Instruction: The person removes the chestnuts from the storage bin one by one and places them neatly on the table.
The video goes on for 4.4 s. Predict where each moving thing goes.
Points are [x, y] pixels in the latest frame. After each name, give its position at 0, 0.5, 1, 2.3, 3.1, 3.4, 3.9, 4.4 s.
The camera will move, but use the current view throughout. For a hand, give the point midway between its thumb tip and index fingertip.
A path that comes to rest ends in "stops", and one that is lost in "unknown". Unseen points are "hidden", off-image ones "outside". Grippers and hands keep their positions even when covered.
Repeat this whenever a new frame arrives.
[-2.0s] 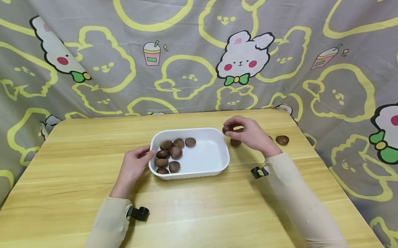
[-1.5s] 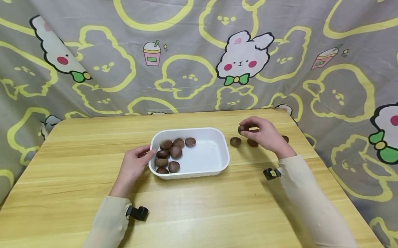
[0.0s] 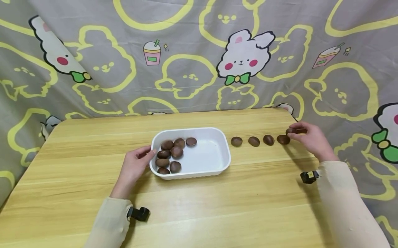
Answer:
brown chestnut: [290, 132] [299, 142] [297, 145] hidden [298, 144] stops
right hand: [290, 131] [299, 140] [296, 142] [265, 123] [199, 151] [182, 161] [173, 167] [174, 171]

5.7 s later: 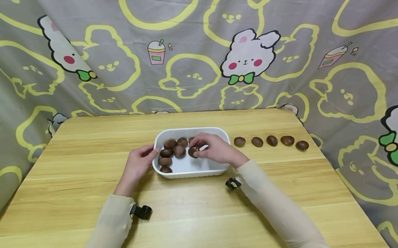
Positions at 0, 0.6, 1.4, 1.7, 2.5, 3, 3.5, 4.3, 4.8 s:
brown chestnut: [193, 152] [222, 136] [240, 145] [243, 152] [246, 151] stops
right hand: [192, 152] [221, 135] [240, 144] [243, 151] [244, 147] [246, 142] [234, 136] [200, 141] [193, 144]

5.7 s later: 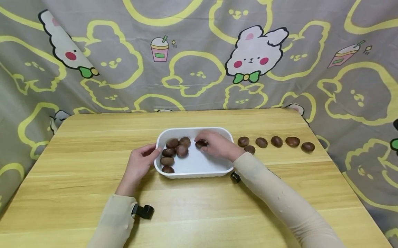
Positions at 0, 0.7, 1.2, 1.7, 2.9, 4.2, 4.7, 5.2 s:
brown chestnut: [201, 143] [202, 143] [208, 139] [219, 136] [255, 136] [265, 154] stops
right hand: [198, 145] [198, 144] [205, 141] [217, 138] [254, 135] [264, 154] [264, 155] [269, 139]

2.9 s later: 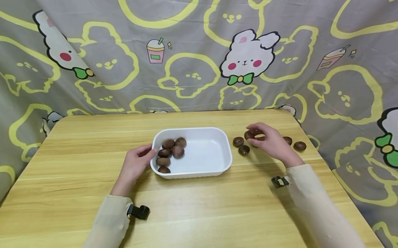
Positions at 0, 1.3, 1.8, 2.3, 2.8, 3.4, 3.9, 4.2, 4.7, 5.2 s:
brown chestnut: [249, 136] [259, 153] stops
right hand: [249, 134] [258, 153] [258, 154] [263, 138] [228, 136] [186, 150] [178, 151] [176, 152] [176, 155] [174, 157]

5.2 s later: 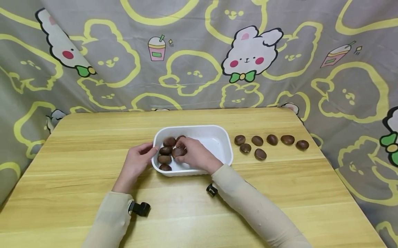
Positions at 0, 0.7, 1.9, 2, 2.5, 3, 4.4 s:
brown chestnut: [178, 153] [186, 150] [212, 144] [215, 144] [229, 137] [246, 137] [277, 153]
right hand: [175, 155] [183, 151] [211, 145] [214, 144] [230, 136] [246, 136] [278, 151]

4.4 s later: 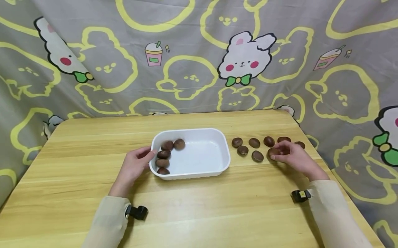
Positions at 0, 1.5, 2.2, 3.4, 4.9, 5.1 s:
right hand: [274, 153] [257, 140] [196, 153] [160, 164] stops

